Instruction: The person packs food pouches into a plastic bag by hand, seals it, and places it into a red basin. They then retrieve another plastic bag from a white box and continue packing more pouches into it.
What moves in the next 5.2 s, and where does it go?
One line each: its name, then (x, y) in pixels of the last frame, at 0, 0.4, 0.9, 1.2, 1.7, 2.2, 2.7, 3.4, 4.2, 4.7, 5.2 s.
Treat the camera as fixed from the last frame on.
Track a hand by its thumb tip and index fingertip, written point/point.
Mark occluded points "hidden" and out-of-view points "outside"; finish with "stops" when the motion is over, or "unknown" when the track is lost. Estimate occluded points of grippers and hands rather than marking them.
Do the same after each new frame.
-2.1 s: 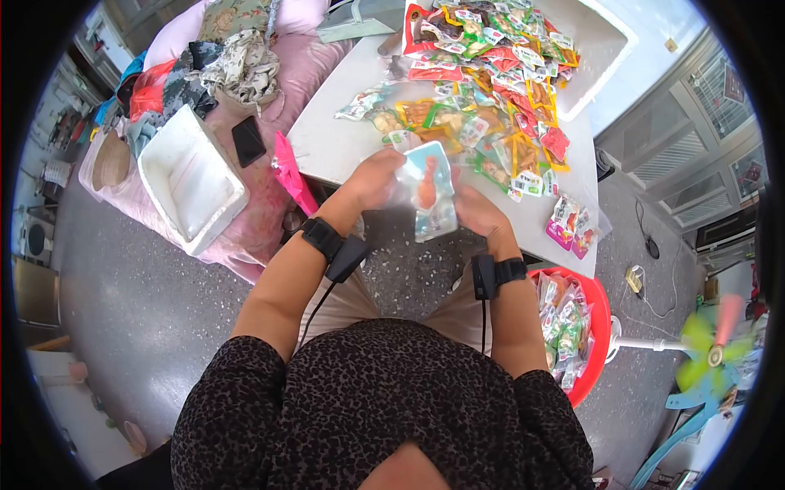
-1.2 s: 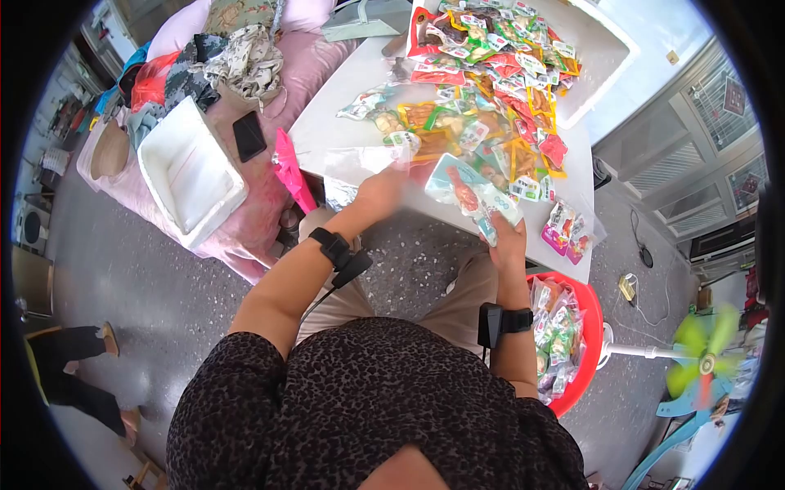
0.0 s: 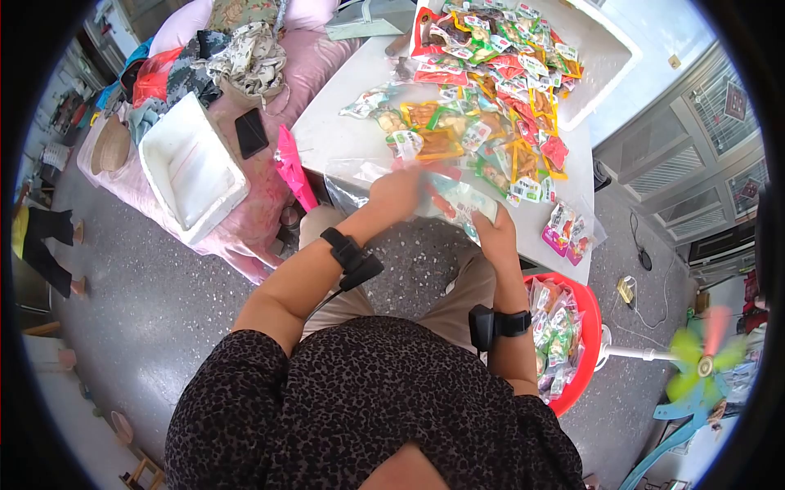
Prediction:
clear zip bag: (362, 184) (377, 179) (362, 180) (360, 168) (352, 165) (376, 149) (376, 150) (376, 151) (380, 149) (379, 157) (368, 159)
light blue food pouch: (456, 200) (430, 186) (374, 190) (366, 172) (346, 169) (371, 146) (370, 147) (368, 149) (370, 149) (370, 157) (355, 159)
light blue food pouch: hidden hidden hidden hidden hidden hidden hidden (493, 178) (462, 192) (465, 204) (430, 185)
left hand: (415, 190)/(420, 178) (425, 192)/(432, 174) (407, 194)/(403, 191) (406, 189)/(400, 188) (395, 186)/(395, 182) (405, 183)/(405, 180) (410, 184)/(409, 180) (416, 183)/(415, 180) (421, 183)/(425, 175) (425, 185)/(425, 181) (417, 182)/(418, 175)
right hand: (476, 211)/(479, 200) (458, 199)/(456, 188) (417, 197)/(412, 193) (409, 182)/(405, 175) (388, 173)/(385, 171) (478, 161)/(482, 154) (495, 153)/(496, 155) (461, 173)/(461, 168) (493, 189)/(494, 190) (494, 217)/(491, 212) (443, 198)/(447, 192)

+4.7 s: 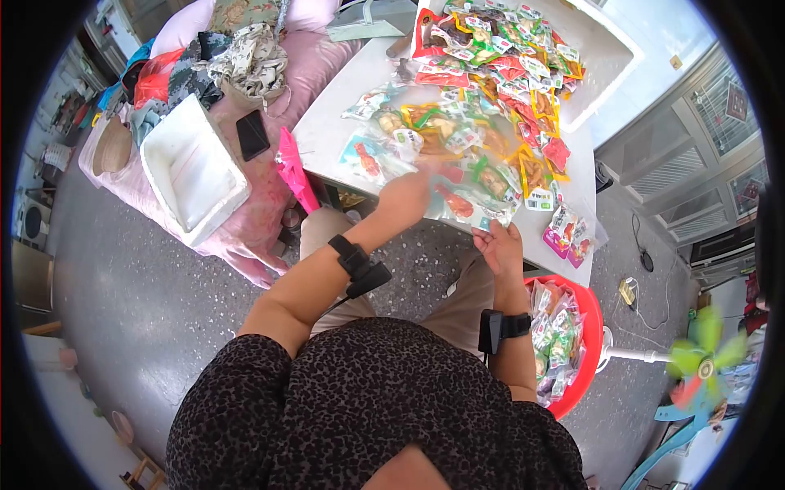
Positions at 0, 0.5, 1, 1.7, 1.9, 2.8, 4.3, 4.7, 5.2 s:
clear zip bag: (380, 159) (369, 161) (358, 166) (356, 163) (357, 163) (361, 152) (362, 148) (356, 159) (356, 159)
light blue food pouch: (370, 159) (355, 162) (341, 164) (330, 166) (329, 167) (341, 154) (345, 153) (344, 161) (344, 161)
light blue food pouch: (466, 207) (431, 187) (386, 167) (364, 159) (365, 159) (362, 144) (357, 139) stops
left hand: (426, 187)/(426, 184) (418, 185)/(419, 178) (408, 192)/(404, 183) (399, 189)/(394, 184) (393, 197)/(388, 191) (381, 193)/(385, 181) (395, 190)/(389, 186) (425, 237)/(445, 218) (391, 481)/(408, 456)
right hand: (495, 220)/(492, 214) (444, 201)/(448, 194) (417, 185)/(416, 176) (410, 166)/(407, 164) (409, 168)/(407, 166) (389, 159)/(389, 152) (492, 112)/(493, 112) (496, 110)/(494, 110) (445, 190)/(446, 186)

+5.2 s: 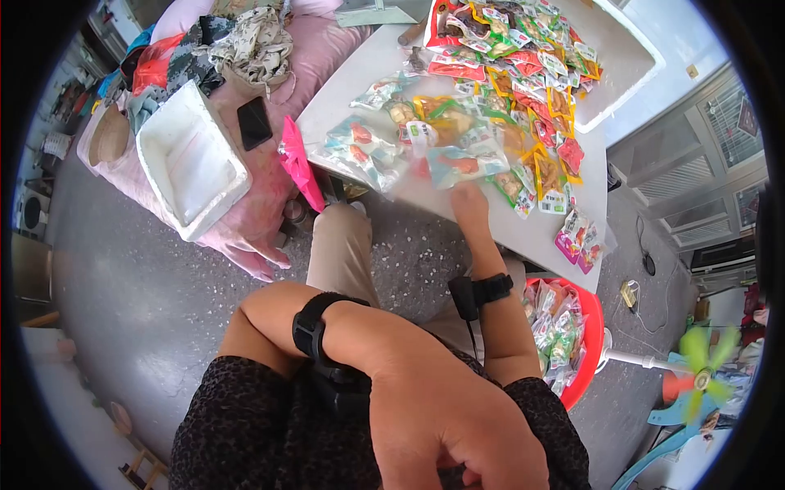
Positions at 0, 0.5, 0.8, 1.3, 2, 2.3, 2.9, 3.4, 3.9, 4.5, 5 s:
light blue food pouch: (467, 164) (461, 172) (461, 168) (470, 192) (445, 190) (424, 182) (418, 172) (414, 170) (362, 162) (350, 155) (348, 150)
left hand: outside outside outside (414, 193)/(404, 179) (395, 195)/(397, 186) (403, 195)/(411, 188) (397, 188)/(406, 177) (398, 190)/(400, 184) (398, 199)/(394, 193) (386, 203)/(385, 192) (375, 200)/(383, 181)
right hand: (459, 190)/(460, 185) (495, 161)/(510, 155) (496, 162)/(494, 160) (512, 202)/(516, 202) (477, 195)/(480, 195) (461, 187)/(463, 188) (450, 185)/(449, 182) (448, 184)/(451, 182) (407, 191)/(405, 187) (395, 170)/(392, 171) (412, 160)/(411, 149)

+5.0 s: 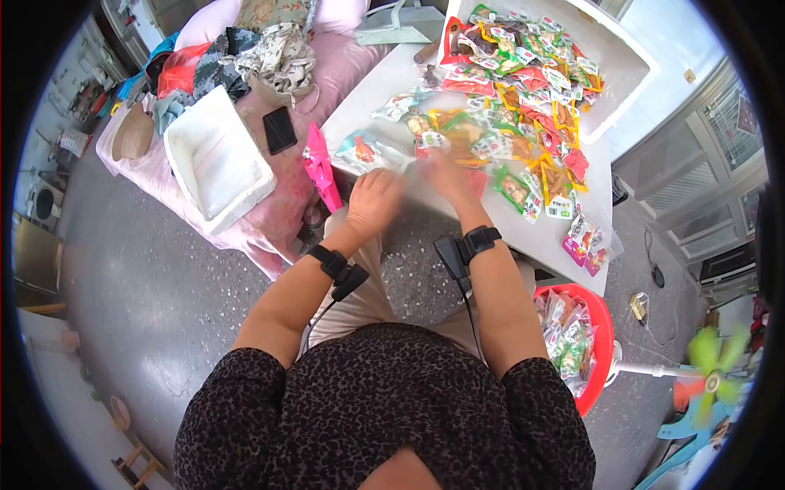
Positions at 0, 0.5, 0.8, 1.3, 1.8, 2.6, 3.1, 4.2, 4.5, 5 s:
clear zip bag: (374, 154) (377, 156) (387, 159) (439, 201) (459, 234) (475, 243) (468, 258) (487, 282) (490, 278) (487, 291)
light blue food pouch: (370, 153) (368, 154) (385, 160) (435, 210) (456, 243) (474, 249) (467, 265) (488, 290) (488, 283) (483, 295)
left hand: (394, 199)/(402, 180) (378, 199)/(387, 182) (368, 183)/(369, 174) (417, 171)/(421, 167) (449, 204)/(454, 199) (467, 218)/(462, 225) (450, 227)/(445, 234) (463, 247)/(469, 249) (475, 249)/(483, 257) (492, 259)/(490, 266)
right hand: (428, 165)/(427, 155) (420, 152)/(418, 149) (424, 138)/(421, 137) (500, 180)/(498, 171) (478, 234)/(479, 203) (500, 245)/(501, 230) (500, 260)/(500, 253) (533, 291)/(535, 291) (520, 302)/(523, 284) (496, 305)/(499, 289)

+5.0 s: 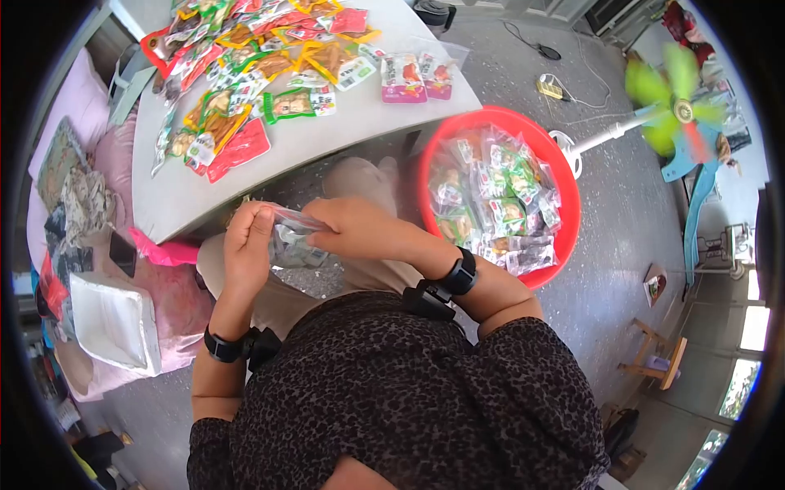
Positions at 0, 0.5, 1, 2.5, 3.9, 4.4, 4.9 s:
clear zip bag: (294, 239) (407, 188) (539, 218) hidden hidden hidden hidden
light blue food pouch: (294, 246) (400, 198) hidden hidden hidden hidden hidden
clear zip bag: hidden hidden hidden (119, 332) (211, 278) (226, 277) (228, 245)
left hand: (265, 209)/(277, 212) (287, 199)/(295, 190) (262, 227)/(265, 222) (131, 323)/(127, 325) (160, 275)/(180, 243) (166, 280)/(189, 248) (166, 263)/(167, 261)
right hand: (315, 243)/(310, 222) (447, 181)/(446, 172) (559, 216)/(561, 217) (333, 194)/(329, 183) (258, 218)/(240, 232) (263, 223)/(254, 224) (243, 205)/(244, 204)

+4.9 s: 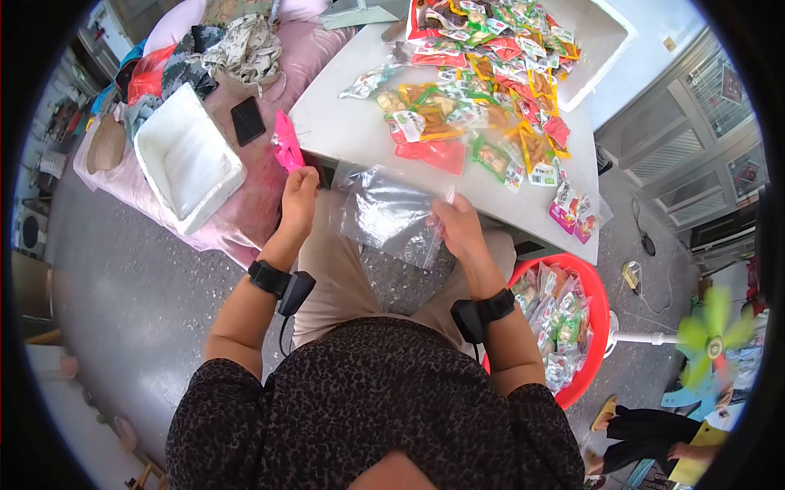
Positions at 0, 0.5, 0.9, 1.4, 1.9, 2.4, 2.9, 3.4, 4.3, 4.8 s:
clear zip bag: (392, 216) (390, 216) (417, 230) (419, 242) (416, 257) (412, 248) (385, 218) (340, 103) (373, 106) (375, 111)
yellow-edged food pouch: (427, 126) (427, 126) (427, 126) (427, 126) (427, 126) (427, 126) (427, 126) (427, 126) (422, 122) (462, 119)
left hand: (315, 173)/(317, 173) (425, 236)/(413, 225) (425, 235)/(416, 228) (424, 234)/(416, 232) (420, 237)/(420, 242) (404, 236)/(403, 241) (378, 222)/(376, 208) (317, 112)/(319, 92) (382, 124)/(378, 113) (387, 122)/(386, 120)
right hand: (435, 202)/(435, 202) (430, 210)/(425, 210) (433, 214)/(430, 216) (428, 216)/(426, 221) (431, 218)/(427, 226) (427, 219)/(426, 227) (389, 195)/(388, 201) (365, 102)/(363, 107) (401, 125)/(413, 115) (476, 109)/(470, 100)

